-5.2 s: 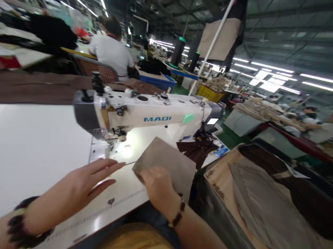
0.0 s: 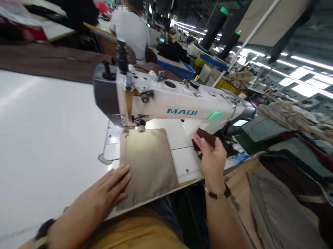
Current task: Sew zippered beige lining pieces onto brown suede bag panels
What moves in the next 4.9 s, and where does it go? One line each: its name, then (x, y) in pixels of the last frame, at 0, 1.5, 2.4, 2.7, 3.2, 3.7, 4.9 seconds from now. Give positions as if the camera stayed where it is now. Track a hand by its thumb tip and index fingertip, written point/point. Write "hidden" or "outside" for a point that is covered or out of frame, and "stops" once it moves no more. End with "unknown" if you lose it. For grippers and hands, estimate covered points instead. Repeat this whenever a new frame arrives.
brown zipper: (206, 138) (129, 179) (129, 187) (130, 181) (131, 176) (130, 174) (127, 177)
right hand: (202, 141)/(199, 138) (131, 158)/(129, 148) (132, 164)/(126, 151) (132, 160)/(126, 148) (131, 156)/(126, 144) stops

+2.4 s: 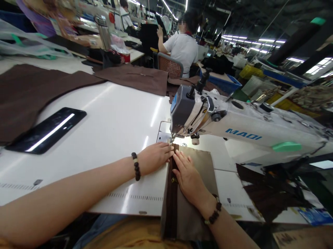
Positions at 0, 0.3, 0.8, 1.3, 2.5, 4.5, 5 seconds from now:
beige lining piece: (194, 190) (194, 185) (194, 182) (195, 179) (194, 182) hidden hidden
brown zipper: (172, 190) (173, 185) (174, 180) (175, 178) (174, 181) hidden hidden
brown suede bag panel: (31, 92) (31, 92) (31, 92) (31, 92) (31, 92) outside outside
left hand: (171, 160)/(175, 155) (171, 159)/(175, 151) (171, 158)/(175, 148) (170, 200)/(173, 195) (172, 217)/(175, 211) (17, 108)/(8, 105) outside
right hand: (176, 169)/(172, 155) (176, 165)/(172, 152) (176, 161)/(172, 149) stops

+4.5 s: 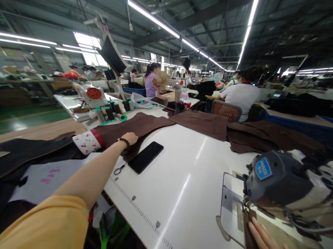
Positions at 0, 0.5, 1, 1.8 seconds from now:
brown suede bag panel: (133, 129) (139, 127) (162, 171) (191, 235)
left hand: (139, 138)/(136, 136) (142, 104)/(140, 110) (193, 129)/(186, 138) outside

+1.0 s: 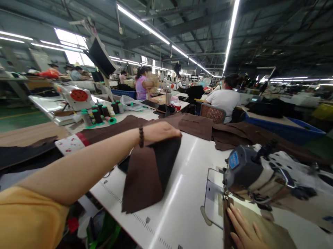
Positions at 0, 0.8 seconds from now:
brown suede bag panel: (150, 166) (177, 225)
left hand: (179, 130)/(173, 139) outside

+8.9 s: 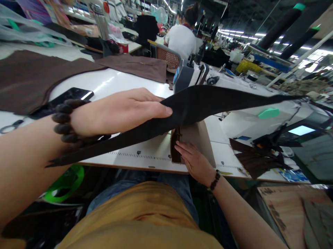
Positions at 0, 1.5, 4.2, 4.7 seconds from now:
beige lining piece: (195, 140) (198, 140) (203, 135) (204, 136)
brown zipper: (176, 143) (175, 149) (176, 138) (176, 136)
brown suede bag panel: hidden (175, 120) (168, 151) (165, 150)
right hand: (184, 156)/(174, 148) (180, 156)/(174, 153) (227, 145)/(221, 147) (179, 141)/(176, 132)

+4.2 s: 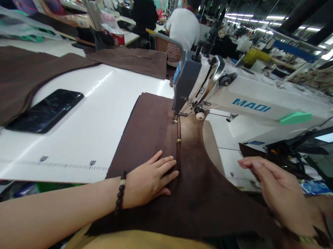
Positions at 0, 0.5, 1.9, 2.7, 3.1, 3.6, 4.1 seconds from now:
beige lining piece: (211, 145) (210, 143) (209, 135) (208, 127) stops
brown zipper: (178, 147) (178, 145) (177, 131) (176, 124) stops
brown suede bag panel: (169, 163) (166, 161) (165, 143) (164, 130) stops
left hand: (172, 191)/(178, 174) (173, 193)/(179, 174) (174, 160)/(178, 148) (171, 143)/(176, 136) (174, 151)/(177, 138) stops
right hand: (243, 162)/(234, 162) (182, 150)/(178, 139) (180, 132)/(179, 123) (179, 123)/(179, 122) (181, 129)/(179, 120) stops

